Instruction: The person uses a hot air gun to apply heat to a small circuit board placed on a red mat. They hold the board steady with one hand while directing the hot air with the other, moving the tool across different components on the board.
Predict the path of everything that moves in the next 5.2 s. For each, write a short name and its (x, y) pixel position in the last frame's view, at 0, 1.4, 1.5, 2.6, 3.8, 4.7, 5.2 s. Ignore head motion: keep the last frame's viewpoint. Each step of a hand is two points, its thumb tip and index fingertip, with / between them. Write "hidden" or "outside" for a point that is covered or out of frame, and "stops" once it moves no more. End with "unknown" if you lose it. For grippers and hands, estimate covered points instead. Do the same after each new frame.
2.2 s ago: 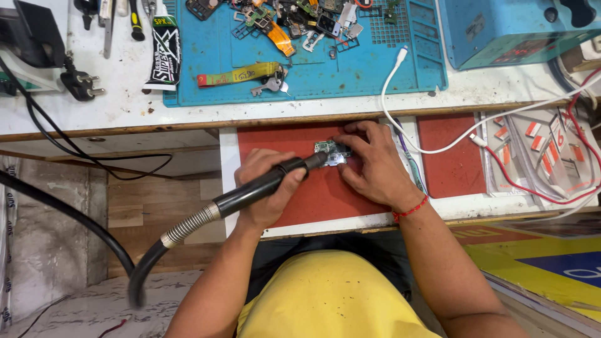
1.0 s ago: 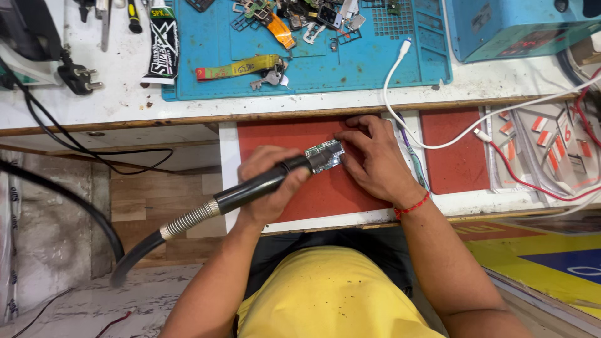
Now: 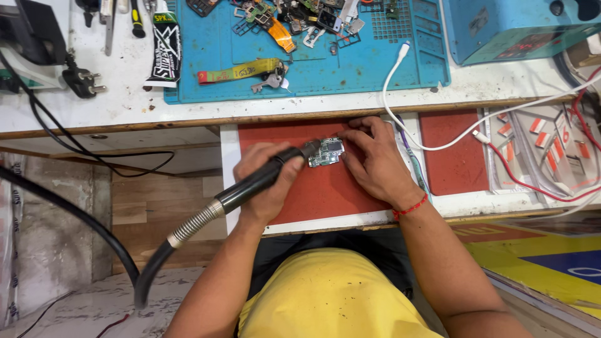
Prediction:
black hot air gun: (254, 183) (243, 183) (248, 188) (251, 187) (233, 188) (237, 196) (227, 188)
left hand: (303, 164)/(291, 150) (292, 161)/(285, 150) (294, 167)/(286, 153) (297, 171)/(290, 159) (283, 174)/(274, 160) (288, 183)/(277, 165) (276, 168)/(267, 155)
right hand: (345, 154)/(341, 134) (345, 154)/(342, 134) (345, 155)/(342, 134) (344, 165)/(332, 137) (341, 165)/(337, 135) stops

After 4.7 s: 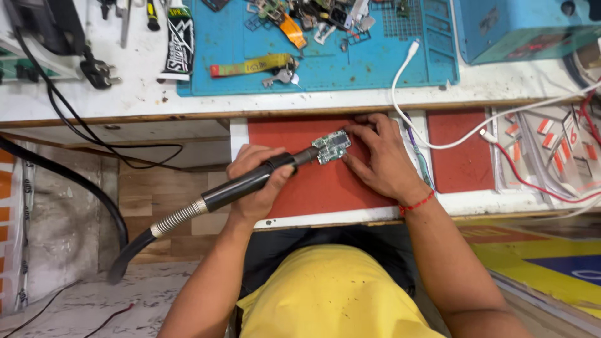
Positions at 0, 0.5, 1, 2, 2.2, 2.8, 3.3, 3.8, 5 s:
black hot air gun: (244, 185) (235, 176) (238, 178) (246, 183) (240, 179) (245, 181) (241, 181) (240, 179) (250, 180)
left hand: (295, 173)/(285, 155) (284, 158)/(274, 145) (286, 157)/(277, 143) (292, 165)/(282, 150) (289, 161)/(280, 146) (292, 167)/(286, 151) (291, 168)/(284, 153) (291, 166)/(285, 151) (296, 168)/(286, 153)

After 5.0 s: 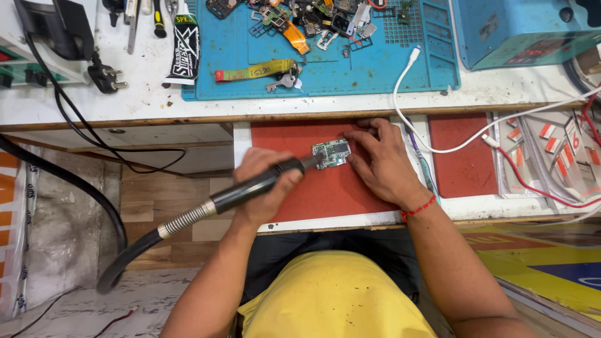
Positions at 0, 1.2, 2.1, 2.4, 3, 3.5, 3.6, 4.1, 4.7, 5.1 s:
left hand: (299, 174)/(288, 159) (303, 184)/(291, 160) (303, 179)/(290, 156) (301, 184)/(289, 160) (303, 179)/(289, 154) (301, 173)/(287, 151) (301, 174)/(287, 152) (308, 184)/(295, 156) (300, 174)/(290, 150) (311, 186)/(298, 155)

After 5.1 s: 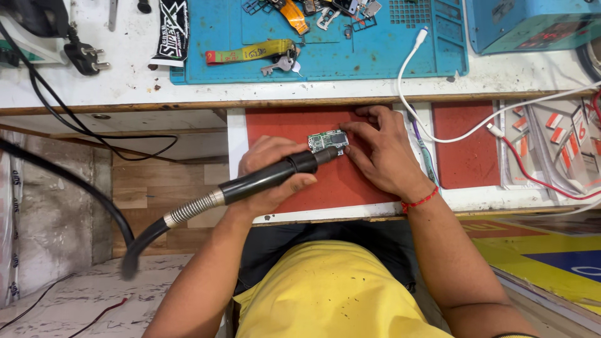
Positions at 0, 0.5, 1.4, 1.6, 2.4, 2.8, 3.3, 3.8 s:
black hot air gun: (263, 179) (262, 180) (255, 176) (246, 169) (255, 176) (249, 170) stops
left hand: (312, 176)/(298, 143) (312, 177)/(300, 146) (306, 168)/(295, 142) (302, 157)/(289, 135) (305, 169)/(294, 143) (303, 161)/(290, 139) (300, 160)/(287, 136) (299, 156)/(285, 134)

